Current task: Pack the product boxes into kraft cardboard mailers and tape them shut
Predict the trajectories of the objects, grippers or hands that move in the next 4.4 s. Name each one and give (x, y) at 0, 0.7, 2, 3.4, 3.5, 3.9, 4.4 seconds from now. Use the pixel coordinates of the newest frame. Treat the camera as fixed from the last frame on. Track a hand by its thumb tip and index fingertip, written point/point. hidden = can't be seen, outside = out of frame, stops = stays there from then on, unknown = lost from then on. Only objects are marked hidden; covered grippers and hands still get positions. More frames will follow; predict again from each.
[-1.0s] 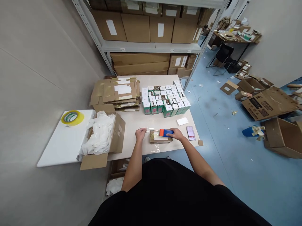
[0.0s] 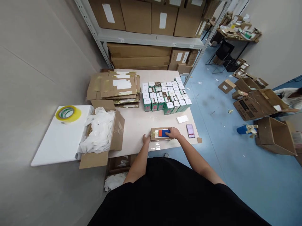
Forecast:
orange and blue tape dispenser: (164, 133) (164, 133) (183, 132) (150, 132) (151, 131) (169, 130) (182, 131)
small kraft cardboard mailer box: (160, 135) (162, 135) (169, 133) (149, 134) (150, 134) (168, 133) (169, 131)
left hand: (151, 134)/(146, 133) (155, 141)/(155, 128) (161, 132)/(156, 127) (143, 128)/(146, 129) (144, 128)/(146, 130) (161, 127)/(163, 130) (162, 126)/(163, 128)
right hand: (165, 133)/(168, 132) (163, 133)/(167, 131) (184, 133)/(187, 132) (149, 131)/(156, 130) (150, 131)/(157, 129) (168, 130)/(174, 128) (182, 131)/(187, 131)

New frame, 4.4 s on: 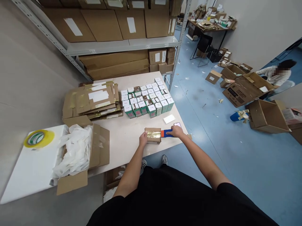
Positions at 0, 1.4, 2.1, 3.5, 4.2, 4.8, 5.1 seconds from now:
orange and blue tape dispenser: (167, 133) (145, 136) (168, 134) (137, 136) (152, 129) (168, 135) (168, 135)
small kraft cardboard mailer box: (153, 136) (146, 138) (151, 136) (137, 139) stops
left hand: (146, 132)/(149, 133) (136, 136)/(137, 135) (142, 135)/(142, 135) (127, 136)/(128, 134) stops
right hand: (166, 133)/(171, 132) (143, 137)/(148, 134) (169, 134)/(173, 133) (135, 137)/(141, 132) (148, 134)/(151, 132) (169, 138)/(168, 138) (148, 138)/(149, 135)

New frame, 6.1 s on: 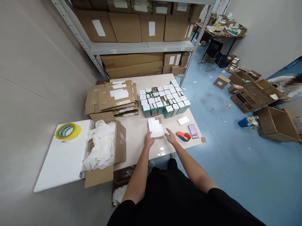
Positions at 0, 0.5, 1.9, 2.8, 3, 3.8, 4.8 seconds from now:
white adhesive label: (184, 121) (184, 121) (174, 119) (157, 125) (148, 125) (149, 124) (158, 128)
left hand: (154, 138)/(152, 131) (175, 120)/(174, 116) (168, 118)/(170, 118) (157, 128)/(154, 127) (149, 128)/(148, 128) (150, 128)/(149, 128) (160, 128)/(157, 125)
right hand: (166, 134)/(166, 128) (185, 120)/(184, 116) (179, 119)/(179, 120) (160, 126)/(162, 128) (158, 128)/(157, 126) (159, 131)/(159, 131) (163, 129)/(162, 130)

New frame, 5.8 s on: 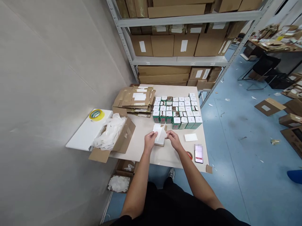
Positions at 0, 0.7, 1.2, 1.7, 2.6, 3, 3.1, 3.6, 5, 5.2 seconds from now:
white adhesive label: (161, 134) (112, 140) (59, 184) outside (59, 199) (89, 170) (101, 158) (152, 134) (161, 133) (161, 133)
label backing paper: hidden (143, 132) (95, 169) (99, 180) hidden hidden hidden hidden hidden hidden
left hand: (158, 132)/(159, 137) (104, 147)/(110, 148) (52, 196)/(62, 192) outside/(60, 224) (62, 207)/(67, 203) (99, 175)/(96, 179) (109, 167)/(105, 171) (147, 141)/(144, 145) (158, 134)/(158, 136) (158, 134)/(158, 136)
right hand: (166, 134)/(167, 137) (145, 140)/(149, 141) (94, 169)/(98, 166) (98, 178)/(100, 178) (71, 194)/(78, 195) (87, 174)/(94, 176) (101, 163)/(106, 165) (154, 140)/(154, 142) (164, 136)/(166, 135) (164, 136)/(166, 135)

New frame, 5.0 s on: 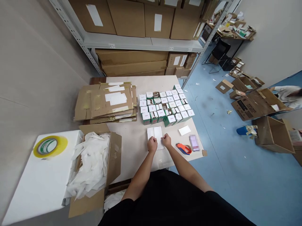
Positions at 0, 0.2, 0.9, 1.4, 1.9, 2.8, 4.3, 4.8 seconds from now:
small kraft cardboard mailer box: (155, 137) (155, 137) (155, 138) (153, 138) (143, 139) (149, 138) outside outside
left hand: (155, 139)/(156, 141) (155, 139)/(156, 141) (155, 138)/(153, 137) (156, 136)/(155, 130) (143, 145)/(135, 138) (156, 154)/(143, 145) unknown
right hand: (162, 138)/(164, 138) (162, 138)/(164, 138) (162, 138)/(165, 137) (160, 141)/(157, 138) (148, 143)/(148, 137) (162, 148)/(159, 140) outside outside

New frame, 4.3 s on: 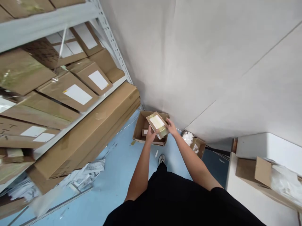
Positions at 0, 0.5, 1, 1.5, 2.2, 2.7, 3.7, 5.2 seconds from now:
orange and blue tape dispenser: outside outside outside outside outside outside outside (285, 146)
small kraft cardboard mailer box: (158, 125) (147, 126) (147, 126) hidden hidden hidden hidden hidden
right hand: (165, 124)/(165, 119) (168, 117)/(168, 112) (231, 155)/(235, 147) outside outside outside outside (298, 154)/outside

